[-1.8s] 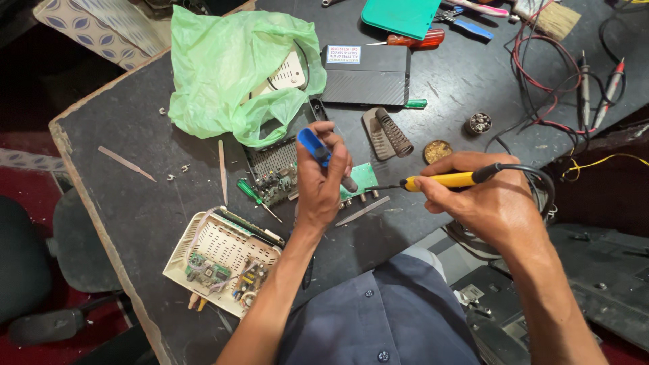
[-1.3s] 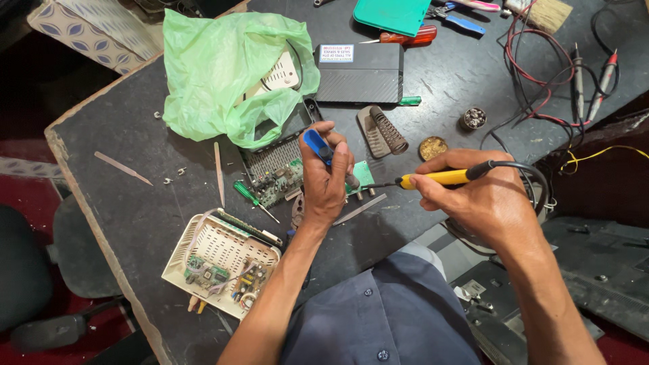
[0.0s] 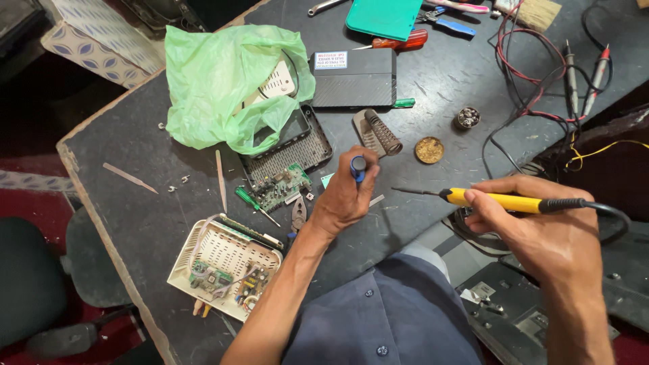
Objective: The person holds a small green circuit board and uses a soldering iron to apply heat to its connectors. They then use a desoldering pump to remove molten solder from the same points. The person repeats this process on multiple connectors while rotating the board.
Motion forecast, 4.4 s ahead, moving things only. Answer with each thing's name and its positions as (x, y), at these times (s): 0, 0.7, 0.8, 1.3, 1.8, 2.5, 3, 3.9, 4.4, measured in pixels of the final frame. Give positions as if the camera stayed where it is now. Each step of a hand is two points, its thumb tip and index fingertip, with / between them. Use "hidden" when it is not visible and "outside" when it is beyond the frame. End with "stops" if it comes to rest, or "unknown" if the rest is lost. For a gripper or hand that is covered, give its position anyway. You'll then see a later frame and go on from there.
yellow soldering iron: (483, 199) (481, 207) (477, 207) (445, 209) (430, 203) (403, 173) (394, 167) (380, 162) (380, 158)
blue and silver desoldering pump: (358, 170) (264, 186) (268, 186) (304, 176) (321, 201) stops
small green circuit board with connectors: (331, 182) (331, 182) (331, 182) (331, 182) (343, 189) stops
left hand: (376, 173)/(367, 157) (195, 164)/(261, 177) (217, 165)/(267, 179) (330, 178)/(324, 168) (346, 201)/(338, 177) (348, 202)/(342, 182) stops
right hand: (472, 195)/(474, 186) (479, 201)/(478, 192) (474, 202)/(473, 194) (432, 207)/(434, 199) (417, 201)/(420, 196) (387, 174)/(396, 173) (375, 177)/(381, 169) (363, 177)/(370, 165) (359, 176)/(366, 164)

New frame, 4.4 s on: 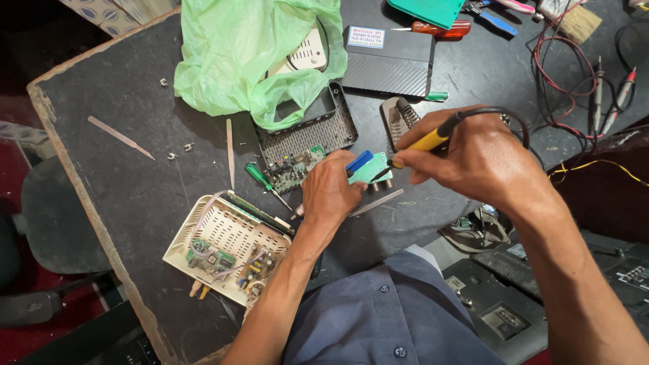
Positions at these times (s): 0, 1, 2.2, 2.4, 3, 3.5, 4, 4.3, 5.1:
yellow soldering iron: (423, 145) (424, 145) (439, 149) (445, 154) (506, 174) (533, 204) (518, 218) (494, 215) (480, 214)
blue and silver desoldering pump: (335, 181) (336, 177) (344, 146) (345, 146) (376, 154) (373, 145) (291, 175) (301, 177) (345, 184)
left hand: (363, 184)/(359, 165) (366, 187)/(358, 162) (364, 132)/(349, 112) (365, 135)/(349, 114) (399, 159)/(391, 135) (397, 144)/(388, 120) (230, 146)/(300, 162) (286, 158)/(298, 157) (372, 197)/(371, 166)
right hand: (397, 161)/(404, 149) (401, 161)/(408, 151) (415, 161)/(420, 152) (421, 164)/(424, 156) (491, 170)/(492, 160) (522, 199)/(523, 186) (511, 214)/(510, 200) (483, 213)/(481, 202) (469, 211)/(468, 201)

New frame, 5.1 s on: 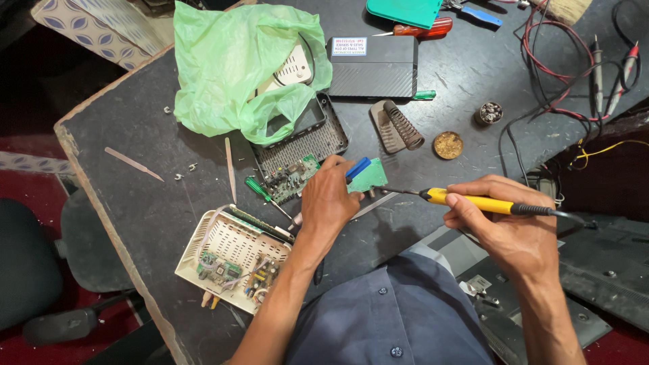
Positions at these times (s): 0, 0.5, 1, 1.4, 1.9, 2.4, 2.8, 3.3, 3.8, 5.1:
yellow soldering iron: (461, 201) (460, 202) (462, 200) (461, 199) (455, 194) (445, 194) (435, 196) (429, 195) (423, 188) (422, 184)
blue and silver desoldering pump: (334, 187) (334, 186) (340, 186) (338, 181) (336, 191) (333, 191) (334, 191) (333, 190) (332, 190) (318, 166)
left hand: (361, 196)/(356, 166) (361, 195)/(358, 163) (352, 186)/(365, 163) (354, 178)/(360, 156) (368, 203)/(353, 156) (368, 202)/(356, 155) (367, 202)/(358, 155) (366, 200)/(357, 154) (366, 198)/(357, 153) (335, 155)/(320, 135)
right hand: (449, 199)/(449, 189) (449, 199)/(448, 191) (451, 197)/(449, 188) (449, 197)/(449, 188) (442, 193)/(442, 183) (430, 193)/(431, 185) (418, 197)/(421, 185) (410, 200)/(414, 185) (405, 192)/(407, 181) (404, 187)/(404, 179)

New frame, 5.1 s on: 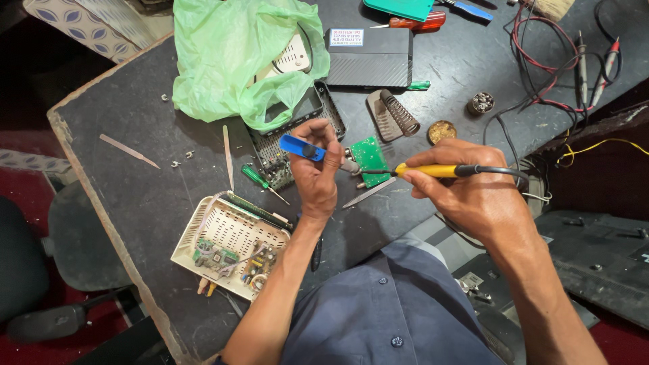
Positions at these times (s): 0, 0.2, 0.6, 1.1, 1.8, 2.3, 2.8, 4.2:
yellow soldering iron: (426, 171) (427, 171) (430, 169) (454, 175) (469, 184) (502, 192) (546, 192) (431, 133)
blue and silver desoldering pump: (320, 155) (326, 156) (327, 157) (347, 169) (365, 177) (301, 161) (302, 175) (260, 184)
left hand: (338, 144)/(323, 124) (345, 146)/(330, 125) (349, 149)/(334, 127) (372, 165)/(364, 143) (386, 168)/(384, 150) (317, 148)/(299, 133) (305, 158)/(288, 139) (246, 163)/(231, 149)
right hand: (408, 174)/(407, 167) (408, 175)/(406, 166) (412, 174)/(410, 165) (438, 176)/(437, 165) (451, 183)/(450, 170) (478, 186)/(480, 171) (514, 174)/(519, 163) (381, 193)/(385, 170)

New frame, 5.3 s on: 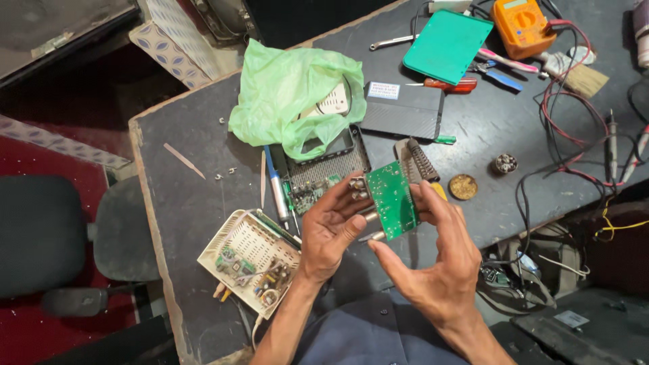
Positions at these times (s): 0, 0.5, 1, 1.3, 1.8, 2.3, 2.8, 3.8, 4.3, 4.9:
yellow soldering iron: (435, 188) (435, 188) (435, 188) (435, 188) (435, 188) (435, 188) (435, 188) (435, 188) (435, 188) (478, 203)
small green circuit board with connectors: (390, 200) (393, 191) (391, 190) (392, 189) (395, 188) (381, 199) (379, 206) (373, 209) (356, 206) (359, 215)
left hand: (365, 220)/(357, 171) (366, 210)/(364, 164) (361, 205)/(366, 169) (358, 201)/(370, 172) (361, 201)/(368, 172) (385, 207)/(362, 168) (383, 206)/(363, 166) (372, 204)/(373, 182) (319, 188)/(350, 179) (321, 190)/(354, 183)
right hand: (374, 241)/(424, 182) (379, 230)/(437, 174) (375, 229)/(439, 171) (372, 230)/(436, 172) (375, 229)/(433, 169) (407, 207)/(391, 198) (420, 192)/(388, 209) (379, 221)/(376, 205) (429, 227)/(410, 225) (484, 217)/(481, 210)

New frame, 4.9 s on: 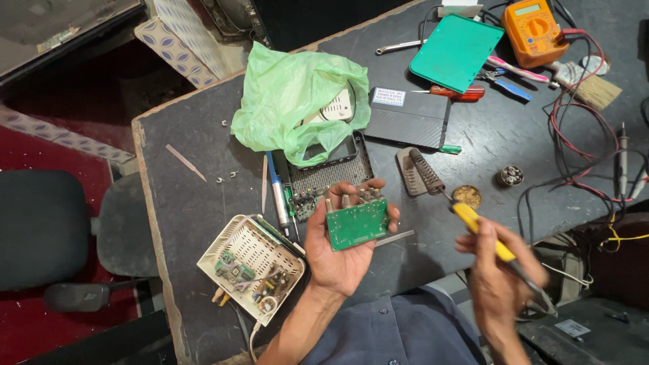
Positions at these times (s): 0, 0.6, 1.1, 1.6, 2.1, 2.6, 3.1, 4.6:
yellow soldering iron: (474, 222) (536, 232) (571, 261) (486, 288) (476, 289) (467, 284) stops
left hand: (317, 199)/(351, 192) (322, 197)/(357, 195) (320, 199)/(361, 197) (320, 194)/(357, 195) (323, 200)/(356, 190) (330, 201)/(361, 190) (331, 202)/(363, 194) (334, 213)/(363, 189)
right hand: (484, 227)/(482, 219) (525, 225)/(530, 228) (609, 287)/(598, 271) (498, 296)/(497, 280) (492, 299)/(492, 282) (486, 293)/(485, 281) (488, 293)/(485, 280) (492, 297)/(488, 283)

